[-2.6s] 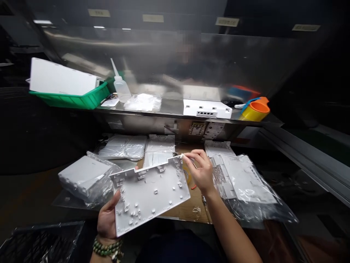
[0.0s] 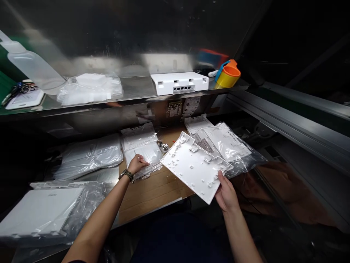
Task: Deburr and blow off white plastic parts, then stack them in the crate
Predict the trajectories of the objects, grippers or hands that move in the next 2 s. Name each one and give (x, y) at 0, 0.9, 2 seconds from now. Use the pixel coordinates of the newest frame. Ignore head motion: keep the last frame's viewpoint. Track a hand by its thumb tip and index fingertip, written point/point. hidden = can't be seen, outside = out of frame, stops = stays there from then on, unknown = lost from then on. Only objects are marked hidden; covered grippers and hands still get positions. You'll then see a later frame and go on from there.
white plastic housing panel: (196, 167) (176, 170) (160, 169)
clear plastic bag: (145, 158) hidden (138, 161)
right hand: (218, 171)/(212, 168) (187, 175)/(185, 173) (170, 175)/(169, 172)

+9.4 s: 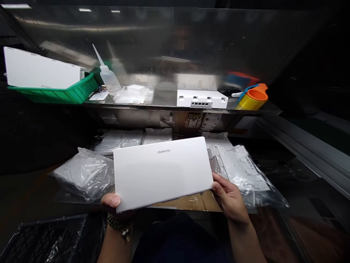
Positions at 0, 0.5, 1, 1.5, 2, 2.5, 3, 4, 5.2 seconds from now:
white plastic housing panel: (162, 173) (165, 183) (161, 189) (165, 186) (159, 186) (122, 179) (121, 181) (114, 198) (109, 227)
small white wiping pad: hidden hidden hidden hidden hidden (177, 168) (175, 151) (177, 152) (170, 163)
left hand: (115, 192)/(132, 166) (136, 169)/(138, 158) (130, 178)/(136, 167) (145, 196)/(150, 191) (140, 197)/(145, 192) (104, 180)/(104, 177) (91, 182)/(103, 176) (83, 197)/(96, 187) (98, 182)/(119, 170)
right hand: (212, 183)/(206, 169) (210, 185)/(203, 174) (208, 189)/(201, 179) (202, 180)/(198, 171) (197, 179)/(193, 170) (174, 166)/(177, 163) (177, 151)/(176, 147) (175, 154)/(177, 150) (169, 166)/(168, 161)

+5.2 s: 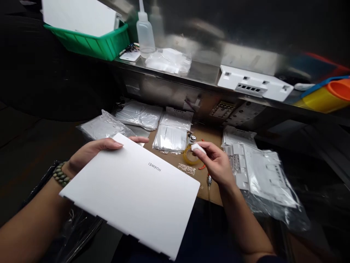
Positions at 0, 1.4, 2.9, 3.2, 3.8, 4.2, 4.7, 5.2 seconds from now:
white plastic housing panel: (134, 194) (153, 207) (167, 208) (163, 208) (161, 206) (164, 202) (171, 195) (189, 175)
small white wiping pad: (197, 148) (230, 197) (228, 196) (227, 196) (225, 193) (226, 190) (286, 168) (246, 158)
left hand: (125, 146)/(143, 141) (162, 155)/(175, 154) (178, 162)/(187, 161) (174, 159)/(181, 156) (169, 154)/(180, 157) (165, 150)/(179, 151) (149, 142)/(165, 140) (172, 177)/(184, 166)
right hand: (196, 151)/(195, 146) (218, 194)/(221, 191) (216, 193)/(219, 191) (216, 192)/(218, 190) (215, 191)/(218, 189) (215, 188)/(219, 187) (293, 167)/(282, 160) (242, 157)/(245, 154)

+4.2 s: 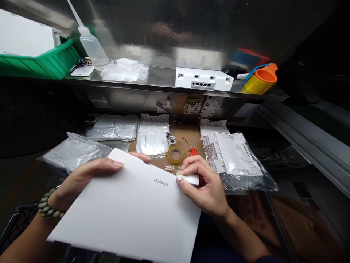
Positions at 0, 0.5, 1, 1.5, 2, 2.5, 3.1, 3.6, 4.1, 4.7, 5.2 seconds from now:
white plastic housing panel: (130, 210) (142, 201) (157, 176) (153, 160) (150, 156) (151, 155) (158, 162) (158, 170) (154, 172) (157, 172) (158, 173)
small white wiping pad: (188, 179) (226, 147) (204, 146) (174, 150) (156, 162) (164, 151) (215, 126) (186, 130) (166, 136) (167, 136) (170, 136)
left hand: (123, 160)/(144, 156) (107, 156)/(130, 149) (141, 183)/(152, 169) (151, 176)/(160, 167) (150, 171)/(157, 162) (149, 171)/(155, 162) (136, 162)/(139, 157) (139, 163)/(140, 158) (145, 164)/(147, 157) (149, 164)/(152, 157) (150, 164)/(152, 157)
right hand: (179, 180)/(181, 179) (229, 145)/(223, 141) (200, 146)/(203, 142) (174, 155)/(171, 153) (163, 158)/(159, 157) (166, 151)/(163, 152) (213, 125)/(214, 121) (185, 136)/(192, 130) (170, 142)/(166, 142) (172, 141)/(169, 141) (174, 141)/(171, 141)

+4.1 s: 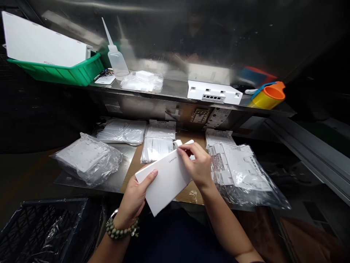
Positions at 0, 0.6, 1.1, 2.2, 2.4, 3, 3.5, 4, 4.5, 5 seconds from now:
small white wiping pad: (178, 144) (179, 144) (182, 144) (239, 144) (231, 149) (209, 146) (178, 144) (178, 142) (174, 146) (186, 142)
left hand: (158, 169)/(158, 162) (163, 169)/(162, 162) (163, 170)/(162, 163) (140, 169)/(149, 167) (139, 169)/(147, 165) (143, 168)/(144, 163) (150, 169)/(149, 167) (154, 169)/(152, 163) (155, 170)/(152, 164) (156, 172)/(154, 167)
right hand: (182, 150)/(179, 150) (185, 149)/(181, 149) (186, 149)/(183, 149) (238, 145)/(239, 142) (231, 151)/(230, 147) (208, 149)/(210, 142) (179, 149)/(178, 142) (179, 147)/(178, 142) (179, 149)/(178, 143) (184, 148)/(185, 141)

